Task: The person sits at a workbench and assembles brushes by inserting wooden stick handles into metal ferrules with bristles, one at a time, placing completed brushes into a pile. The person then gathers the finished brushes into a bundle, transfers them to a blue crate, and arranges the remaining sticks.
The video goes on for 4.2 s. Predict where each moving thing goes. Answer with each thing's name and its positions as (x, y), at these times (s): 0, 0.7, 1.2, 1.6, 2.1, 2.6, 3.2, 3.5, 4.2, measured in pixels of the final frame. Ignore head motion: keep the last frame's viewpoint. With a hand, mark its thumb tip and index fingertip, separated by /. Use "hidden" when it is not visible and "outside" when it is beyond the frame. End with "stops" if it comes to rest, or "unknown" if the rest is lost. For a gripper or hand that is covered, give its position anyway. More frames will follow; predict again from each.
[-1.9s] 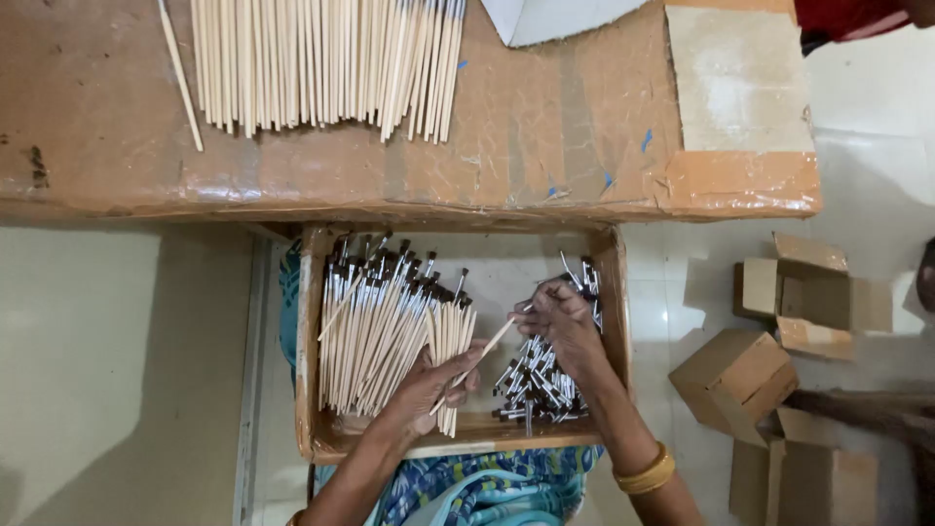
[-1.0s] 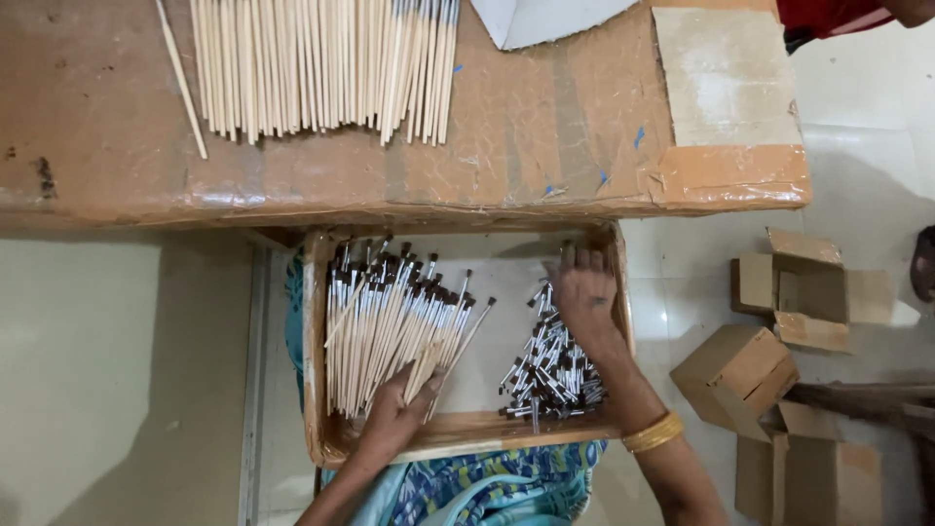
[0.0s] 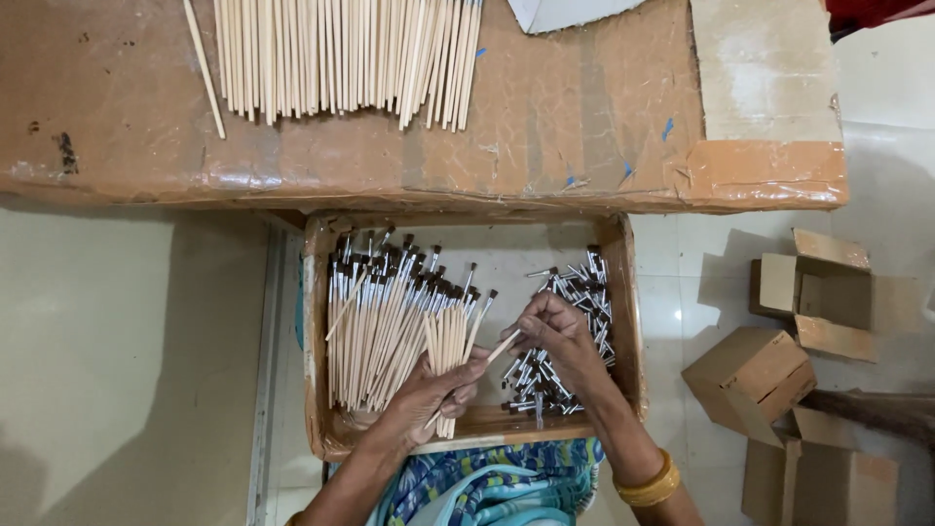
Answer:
bunch of bare wooden handles: (446, 351) (416, 355) (446, 347) (470, 379) (435, 356) (460, 350) (440, 360) (446, 359) (473, 367)
left hand: (474, 369)/(484, 359) (429, 370)/(432, 358) (471, 365)/(481, 370) (458, 382)/(471, 358) (455, 370)/(458, 368) (489, 366)/(495, 363) (446, 375)/(436, 349) (471, 371)/(477, 358) (464, 375)/(471, 350)
right hand: (531, 314)/(530, 318) (551, 281)/(546, 266) (534, 305)/(526, 307) (521, 313)/(514, 316) (582, 265)/(585, 262) (531, 323)/(525, 325) (571, 292)/(574, 286) (568, 284)/(576, 279) (533, 312)/(520, 318)

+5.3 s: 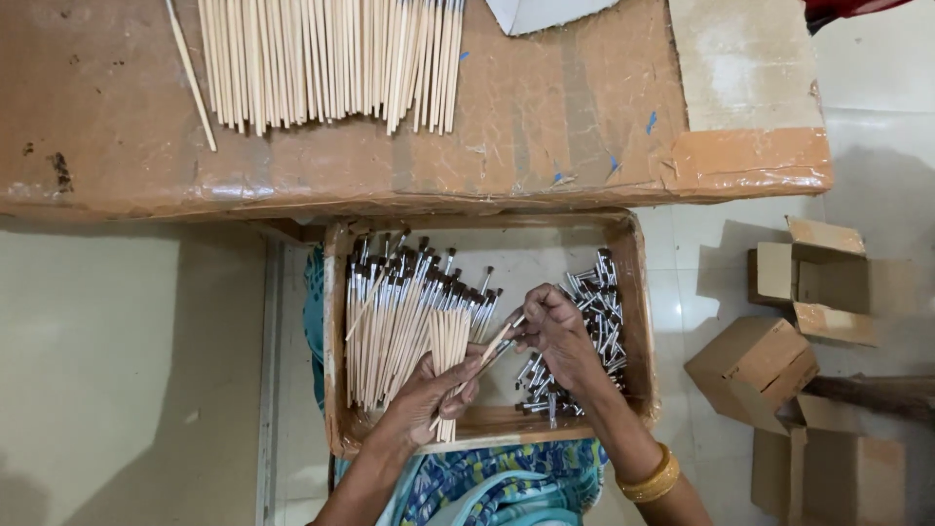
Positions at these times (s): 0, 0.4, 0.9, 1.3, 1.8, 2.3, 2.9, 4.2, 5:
bunch of bare wooden handles: (449, 351) (472, 376) (429, 359) (435, 353) (456, 351) (455, 367) (435, 360) (459, 360) (439, 361)
wooden brush handle: (476, 365) (478, 366) (475, 390) (475, 390) hidden hidden hidden hidden hidden
wooden brush handle: hidden hidden hidden hidden hidden hidden (460, 405) (492, 374) hidden
left hand: (473, 364)/(483, 357) (468, 384)/(479, 365) (437, 372)/(440, 360) (456, 367)/(452, 347) (482, 368)/(489, 359) (448, 379)/(450, 350) (459, 368)/(465, 351) (487, 378)/(496, 368) (461, 376)/(463, 374)
right hand: (533, 303)/(527, 308) (521, 320)/(516, 326) (571, 287)/(567, 276) (566, 268)/(570, 268) (539, 312)/(531, 316) (547, 299)/(554, 288) (558, 267)/(564, 261) (545, 326)/(544, 332) (532, 294)/(533, 289)

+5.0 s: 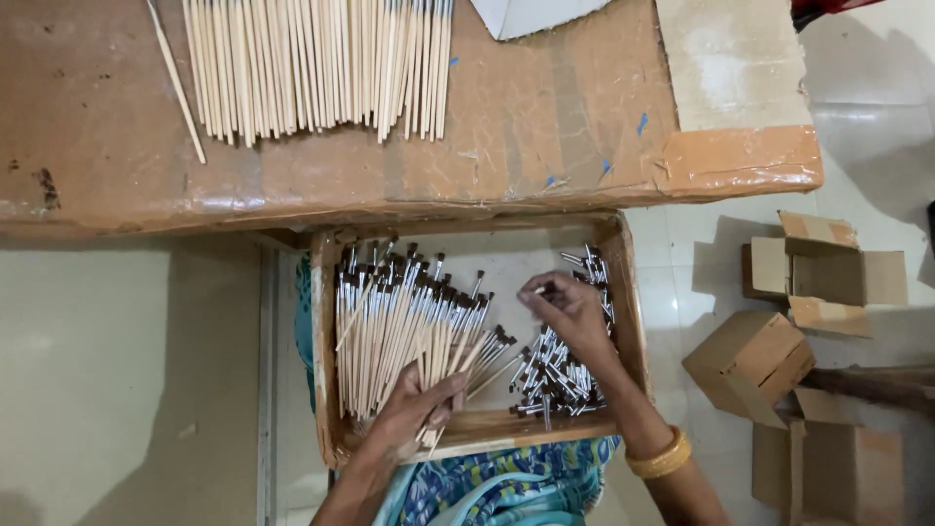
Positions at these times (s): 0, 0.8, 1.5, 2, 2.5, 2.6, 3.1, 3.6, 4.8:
bunch of bare wooden handles: (437, 362) (451, 366) (451, 360) (452, 363) (435, 373) (426, 378) (446, 361) (454, 365) (449, 357)
wooden brush handle: hidden hidden (467, 375) (486, 375) hidden hidden hidden hidden hidden
wooden brush handle: hidden hidden hidden hidden hidden hidden (473, 377) (482, 362) (494, 325)
left hand: (459, 377)/(461, 375) (431, 375)/(441, 351) (468, 369)/(474, 369) (479, 379)/(493, 369) (442, 385)/(445, 366) (435, 386)/(433, 366) (473, 373)/(481, 367) (475, 377)/(482, 374) (469, 370)/(454, 354)
right hand: (530, 293)/(530, 288) (556, 281)/(559, 256) (532, 307)/(525, 307) (537, 322)/(533, 329) (543, 284)/(546, 261) (547, 286)/(549, 264) (524, 318)/(522, 321) (520, 320)/(521, 324) (521, 331)/(520, 335)

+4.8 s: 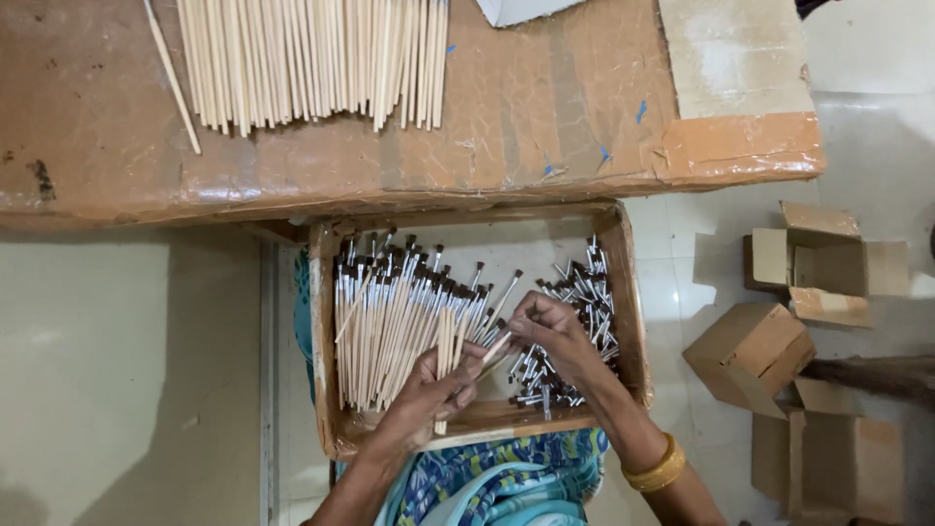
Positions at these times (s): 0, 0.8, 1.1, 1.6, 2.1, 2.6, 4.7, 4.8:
bunch of bare wooden handles: (446, 354) (438, 360) (449, 361) (442, 364) (476, 372) (427, 365) hidden hidden
wooden brush handle: hidden (460, 368) (483, 368) (480, 368) (479, 367) hidden hidden hidden
left hand: (466, 367)/(451, 351) (457, 372)/(467, 354) (475, 373)/(485, 368) (467, 378)/(481, 369) (464, 386)/(474, 355) (440, 374)/(449, 365) unknown
right hand: (517, 325)/(516, 330) (530, 292)/(530, 290) (530, 312)/(528, 318) (515, 326)/(512, 326) (511, 319)/(508, 328) (547, 268)/(555, 263) (549, 278)/(546, 275) (544, 283)/(534, 284)

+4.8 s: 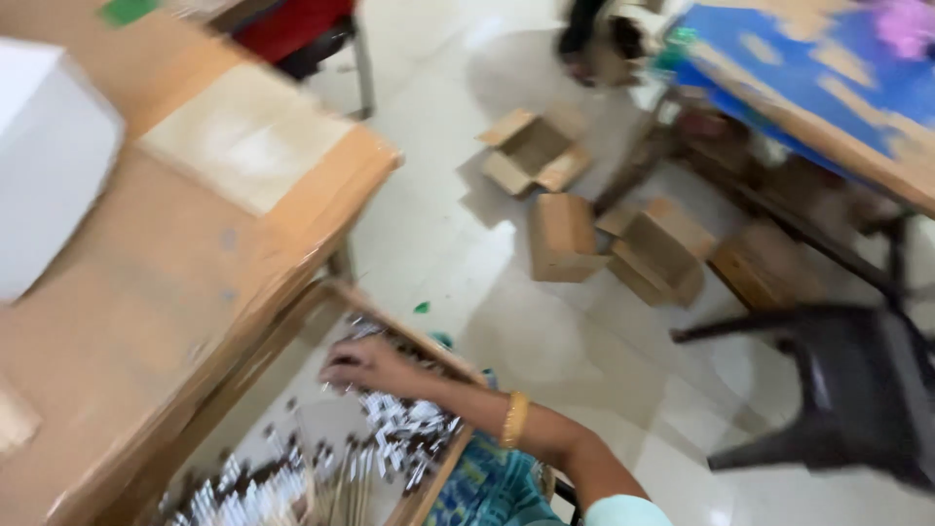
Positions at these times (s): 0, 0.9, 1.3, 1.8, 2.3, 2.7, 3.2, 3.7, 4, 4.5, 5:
bunch of bare wooden handles: hidden (319, 485) (345, 454) (289, 518) (301, 505) (293, 521) (317, 499) (301, 505) outside outside hidden
wooden brush handle: hidden hidden hidden hidden hidden (316, 495) (326, 477) (321, 489) hidden hidden hidden
wooden brush handle: hidden hidden hidden hidden hidden hidden hidden hidden hidden (312, 513) (339, 494)
left hand: (308, 505)/(315, 480) (336, 490)/(330, 467) (350, 473)/(353, 446) (300, 511)/(313, 481) (308, 512)/(318, 491) (307, 503)/(316, 473) (332, 495)/(334, 474) (311, 512)/(311, 485) outside/(296, 509) outside/(305, 501) outside/(296, 515)
right hand: (327, 376)/(326, 379) (325, 414)/(331, 419) (370, 452)/(368, 447) (336, 376)/(326, 360) (320, 344)/(306, 339) (320, 395)/(320, 402) (322, 422)/(328, 426) (312, 416)/(313, 426) (327, 368)/(313, 364) (301, 435)/(300, 438) (327, 352)/(298, 342)

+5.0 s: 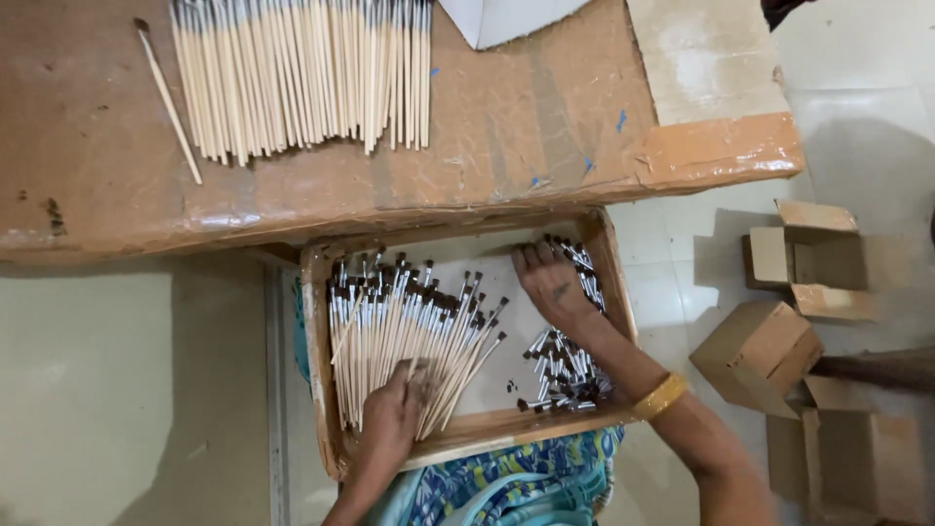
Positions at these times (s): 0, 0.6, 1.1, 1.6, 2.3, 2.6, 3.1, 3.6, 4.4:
bundle of assembled brushes: (405, 340) (405, 340) (405, 340) (391, 346) (401, 346) (428, 353) (449, 335) (456, 327) (234, 27)
wooden brush handle: (411, 371) (449, 385) (464, 378) hidden hidden hidden hidden hidden hidden
left hand: (421, 382)/(426, 368) (451, 377)/(468, 373) (455, 385)/(461, 383) (385, 378)/(378, 366) (423, 338)/(343, 295) (452, 362)/(418, 327) (465, 366)/(421, 295) (451, 353)/(434, 295) (271, 70)/(264, 57)
right hand: (534, 277)/(522, 252) (494, 315)/(491, 318) (492, 330)/(494, 335) (494, 354)/(483, 343) (424, 370)/(430, 342) (436, 374)/(436, 349) (457, 363)/(459, 320) (474, 326)/(467, 307) (264, 94)/(273, 63)

